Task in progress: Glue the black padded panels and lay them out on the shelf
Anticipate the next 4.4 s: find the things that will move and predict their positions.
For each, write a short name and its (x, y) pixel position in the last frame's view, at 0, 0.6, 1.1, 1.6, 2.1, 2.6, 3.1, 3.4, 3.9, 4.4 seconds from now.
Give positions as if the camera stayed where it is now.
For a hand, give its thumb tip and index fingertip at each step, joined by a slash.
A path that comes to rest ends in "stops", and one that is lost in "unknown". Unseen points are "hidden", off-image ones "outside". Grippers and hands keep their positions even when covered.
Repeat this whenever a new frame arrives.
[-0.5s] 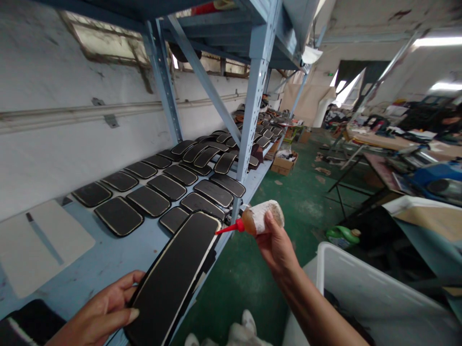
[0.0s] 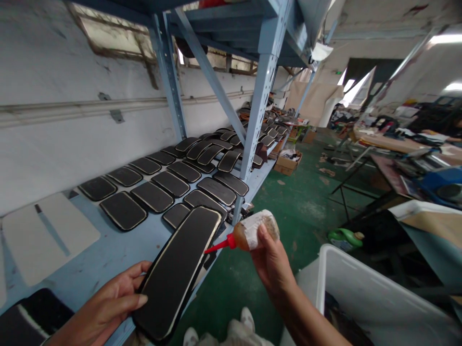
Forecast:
glue bottle with red nozzle: (252, 232) (238, 254) (230, 269) (250, 209) (249, 215) (232, 245) (233, 246) (256, 232) (263, 241) (267, 245)
black padded panel: (179, 272) (177, 264) (174, 256) (178, 266) (184, 271) (191, 271) (188, 274) (159, 270) (152, 256) (158, 248)
left hand: (152, 293)/(163, 266) (154, 287)/(164, 263) (157, 277)/(164, 255) (159, 288)/(166, 263) (164, 300)/(168, 275) (173, 301)/(175, 276) (170, 304)/(171, 278) (152, 306)/(148, 288) (155, 278)/(148, 273) (163, 265)/(152, 259)
right hand: (261, 224)/(258, 218) (248, 253)/(247, 233) (241, 278)/(242, 239) (255, 205)/(258, 199) (256, 212)/(255, 206) (240, 244)/(238, 224) (240, 243)/(239, 225) (260, 225)/(256, 223) (266, 237)/(263, 233) (268, 238)/(267, 236)

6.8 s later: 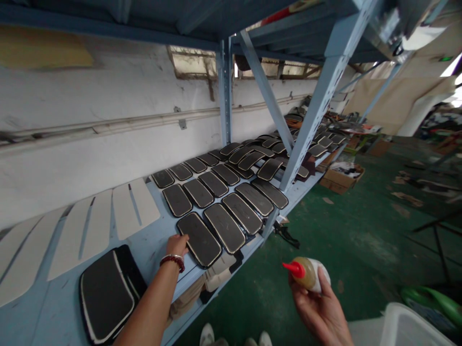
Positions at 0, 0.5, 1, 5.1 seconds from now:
glue bottle with red nozzle: (309, 275) (303, 273) (298, 270) hidden
right hand: (312, 268)/(307, 263) (308, 268)/(303, 262) (299, 267)/(295, 258) unknown

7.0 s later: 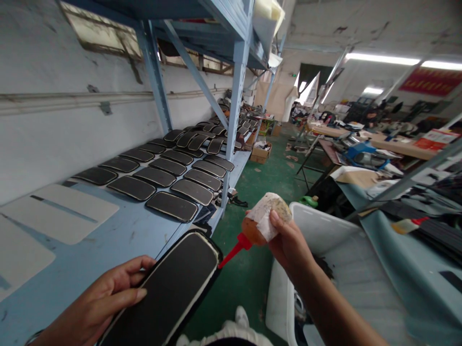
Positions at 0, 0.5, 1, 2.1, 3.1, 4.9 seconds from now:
glue bottle with red nozzle: (262, 222) (256, 213) (246, 227) (235, 265) (247, 259) (218, 265)
black padded panel: (165, 292) (172, 283) (170, 282) hidden (167, 260) (184, 247)
left hand: (153, 291)/(159, 270) (162, 285)/(165, 257) (168, 272)/(168, 253) unknown
right hand: (271, 211)/(262, 204) (264, 204)/(263, 201) (254, 218)/(252, 214) (244, 262)/(242, 237) (257, 258)/(258, 232) (225, 248)/(214, 242)

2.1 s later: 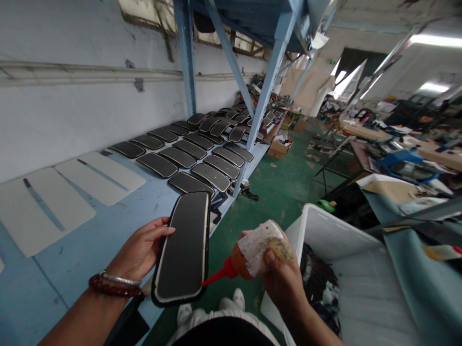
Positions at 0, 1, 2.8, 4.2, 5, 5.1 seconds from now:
glue bottle with red nozzle: (257, 252) (267, 248) (235, 248) (289, 207) (281, 219) (277, 223)
black padded panel: hidden (188, 233) (202, 225) hidden (198, 253) (199, 255)
right hand: (269, 250)/(264, 227) (280, 250)/(279, 225) (245, 234)/(232, 226) (300, 204)/(296, 194) (292, 214)/(288, 210) (288, 217)/(286, 214)

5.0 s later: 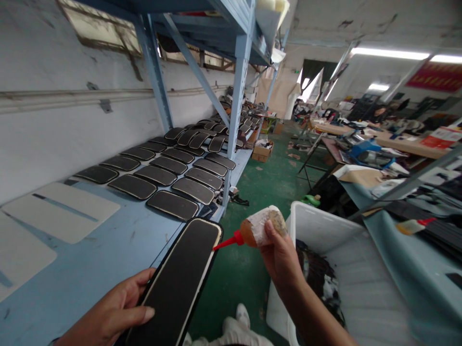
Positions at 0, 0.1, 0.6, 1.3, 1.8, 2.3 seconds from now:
glue bottle with red nozzle: (260, 228) (257, 232) (246, 254) (240, 275) (236, 233) (231, 240)
black padded panel: (177, 283) (177, 285) (172, 295) (169, 279) (184, 273) (189, 275)
left hand: (158, 310)/(179, 276) (159, 310)/(180, 274) (162, 303)/(179, 271) (165, 285)/(171, 265) (182, 283)/(184, 257) (188, 285)/(189, 250)
right hand: (268, 220)/(267, 217) (266, 225)/(265, 221) (254, 248)/(251, 236) (251, 277)/(248, 241) (243, 225)/(242, 222) (237, 235)/(238, 219)

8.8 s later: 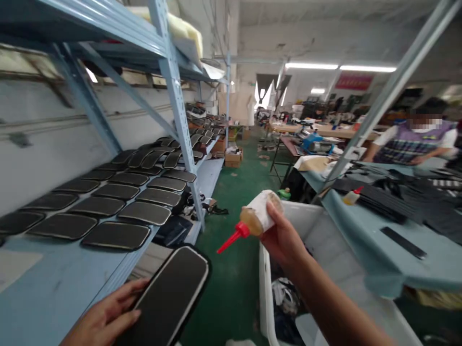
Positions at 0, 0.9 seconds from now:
glue bottle with red nozzle: (258, 214) (226, 230)
right hand: (267, 203)/(261, 200) (231, 220)/(230, 212)

